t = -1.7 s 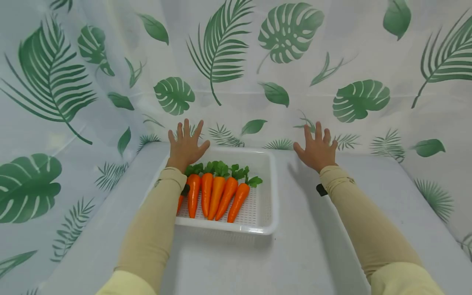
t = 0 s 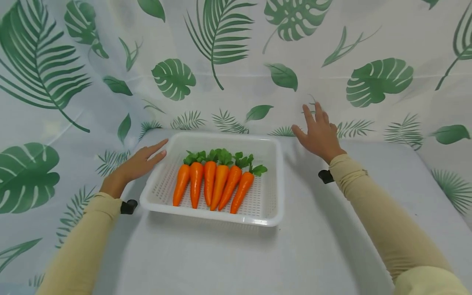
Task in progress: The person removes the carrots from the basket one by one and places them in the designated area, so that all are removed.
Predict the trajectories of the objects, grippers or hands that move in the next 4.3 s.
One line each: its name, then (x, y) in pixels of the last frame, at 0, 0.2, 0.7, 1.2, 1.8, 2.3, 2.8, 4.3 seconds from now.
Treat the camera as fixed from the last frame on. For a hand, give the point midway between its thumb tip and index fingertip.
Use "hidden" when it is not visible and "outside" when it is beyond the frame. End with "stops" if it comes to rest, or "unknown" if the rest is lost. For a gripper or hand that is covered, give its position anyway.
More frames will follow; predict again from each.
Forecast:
orange carrot with green leaves: (243, 190) (243, 190) (243, 190) (243, 190) (243, 190) (243, 190) (244, 192) (241, 171)
right hand: (308, 116) (309, 109) (288, 108) (267, 128) (252, 153) (250, 156) (247, 169) (242, 153)

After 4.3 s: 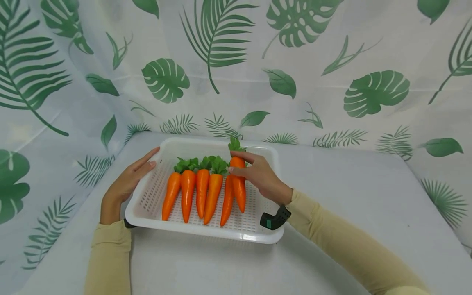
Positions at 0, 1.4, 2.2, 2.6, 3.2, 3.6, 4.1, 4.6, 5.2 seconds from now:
orange carrot with green leaves: (238, 181) (297, 173) (296, 197) (289, 199) (290, 200) (286, 198) (283, 199) stops
right hand: (238, 161) (297, 152) (298, 175) (293, 180) (293, 181) (298, 173) (316, 144) (294, 125) (256, 141)

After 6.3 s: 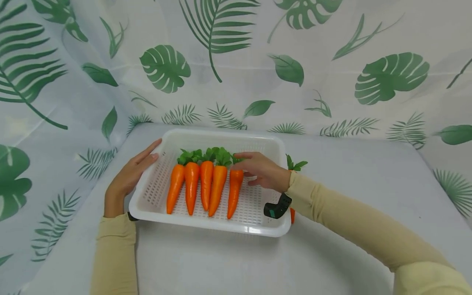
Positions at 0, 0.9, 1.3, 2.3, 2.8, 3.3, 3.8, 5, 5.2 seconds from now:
orange carrot with green leaves: (235, 191) (234, 193) (234, 187) (231, 174) (235, 175) (246, 174) (265, 173) (312, 183) (313, 187)
right hand: (240, 163) (234, 169) (235, 167) (234, 154) (237, 153) (247, 150) (266, 148) (316, 158) (317, 164)

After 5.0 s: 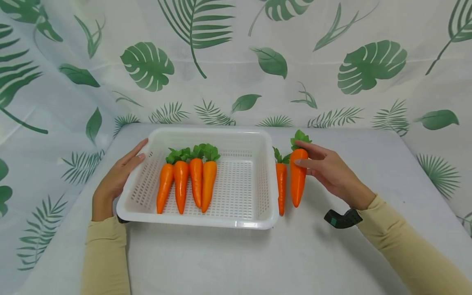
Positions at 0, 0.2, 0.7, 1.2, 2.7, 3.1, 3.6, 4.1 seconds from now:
orange carrot with green leaves: (298, 175) (299, 179) (298, 184) (295, 184) (290, 182) stops
right hand: (302, 151) (303, 156) (299, 165) (297, 165) (313, 144) (319, 126) (301, 114) (279, 109)

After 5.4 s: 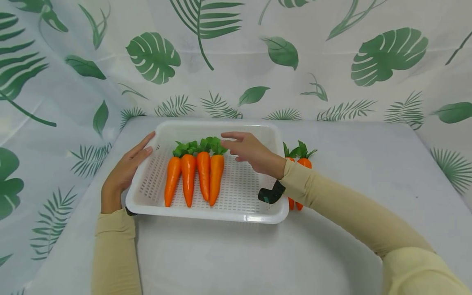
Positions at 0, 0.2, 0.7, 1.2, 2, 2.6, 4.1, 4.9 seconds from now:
yellow-orange carrot with green leaves: (216, 178) (216, 178) (216, 178) (216, 178) (215, 181) (214, 179) (211, 167) (240, 163)
right hand: (229, 140) (228, 143) (224, 149) (219, 155) (217, 161) (218, 162) (214, 147) (242, 141)

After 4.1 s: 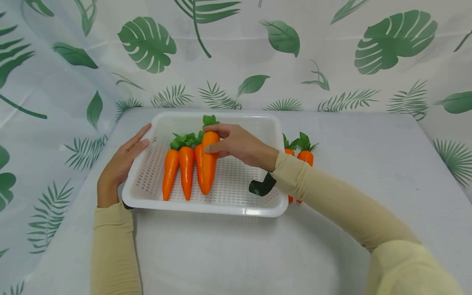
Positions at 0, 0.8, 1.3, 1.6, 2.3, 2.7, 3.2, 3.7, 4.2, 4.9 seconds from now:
yellow-orange carrot with green leaves: (209, 161) (238, 156) (265, 153) (287, 155) (326, 168) (325, 173) (320, 174) stops
right hand: (212, 139) (240, 134) (269, 131) (290, 131) (332, 145) (332, 152) (326, 155) (324, 154) (325, 155) (334, 148)

